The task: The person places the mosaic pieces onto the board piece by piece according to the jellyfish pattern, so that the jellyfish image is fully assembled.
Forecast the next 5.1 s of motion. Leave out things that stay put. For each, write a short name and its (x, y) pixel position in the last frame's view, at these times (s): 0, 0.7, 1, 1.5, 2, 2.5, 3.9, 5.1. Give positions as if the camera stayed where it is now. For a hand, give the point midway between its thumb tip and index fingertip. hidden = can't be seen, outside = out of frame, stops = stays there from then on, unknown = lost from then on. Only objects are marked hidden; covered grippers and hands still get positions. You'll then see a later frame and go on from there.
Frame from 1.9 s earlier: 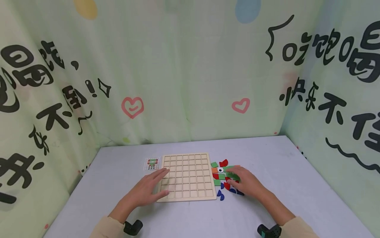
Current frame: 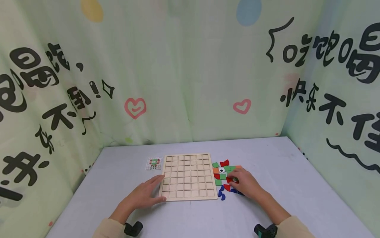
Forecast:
red quarter-circle tile: (229, 180) (229, 179) (229, 179) (225, 176) (219, 173) (216, 171) (209, 168) (204, 166)
right hand: (232, 179) (232, 179) (232, 179) (227, 175) (223, 173) (218, 172) (213, 167) (208, 165)

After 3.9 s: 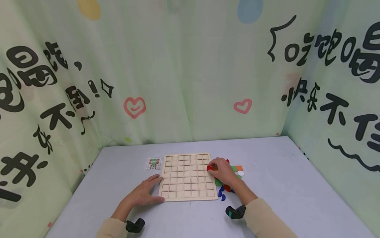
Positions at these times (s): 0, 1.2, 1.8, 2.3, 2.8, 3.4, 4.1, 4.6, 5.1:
red quarter-circle tile: (210, 168) (204, 166) (203, 166) (203, 164) (201, 163) stops
right hand: (213, 167) (208, 165) (207, 164) (206, 163) (205, 161) (203, 160) (205, 160) (211, 161) (218, 161)

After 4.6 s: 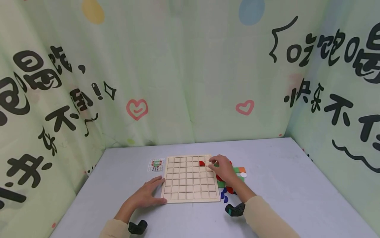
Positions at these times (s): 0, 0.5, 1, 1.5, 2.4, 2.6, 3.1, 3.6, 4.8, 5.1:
green square tile: (236, 170) (236, 170) (236, 170) (236, 170) (236, 171) (236, 171) (233, 169) (226, 168) (214, 167) (212, 167)
right hand: (213, 162) (220, 163) (227, 165) (237, 168) (240, 169) (240, 168) (237, 167) (230, 166) (218, 166) (216, 166)

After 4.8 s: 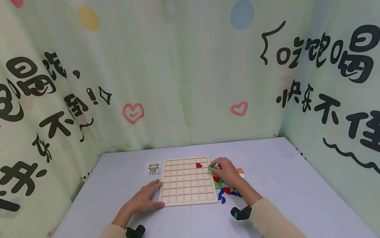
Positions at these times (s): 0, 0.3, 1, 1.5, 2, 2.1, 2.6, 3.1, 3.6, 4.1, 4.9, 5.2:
green square tile: (211, 169) (209, 169) (207, 167) (205, 168) (204, 167) (203, 168) (201, 168) (199, 167) (195, 166) stops
right hand: (215, 167) (213, 167) (212, 167) (210, 166) (208, 167) (208, 167) (205, 167) (204, 166) (201, 166) stops

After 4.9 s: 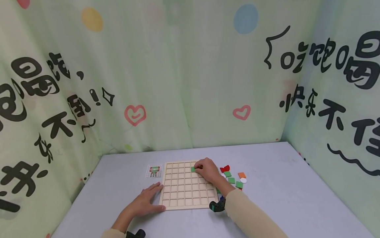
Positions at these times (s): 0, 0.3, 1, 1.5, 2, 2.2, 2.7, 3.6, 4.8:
green square tile: hidden hidden hidden (225, 184) (225, 184) (225, 184) (225, 184) (224, 182) (216, 179)
right hand: (199, 168) (200, 168) (209, 166) (216, 167) (223, 171) (224, 173) (228, 178) (229, 181) (221, 177)

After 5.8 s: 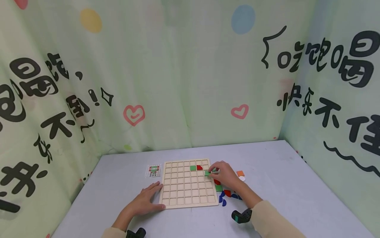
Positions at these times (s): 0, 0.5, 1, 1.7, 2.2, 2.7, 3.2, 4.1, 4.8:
green square tile: (207, 173) (204, 172) (202, 172) (200, 171) (199, 171) (197, 169) (194, 168) (187, 169) (187, 169)
right hand: (213, 172) (210, 171) (208, 170) (205, 170) (205, 169) (203, 167) (200, 166) (193, 167) (195, 168)

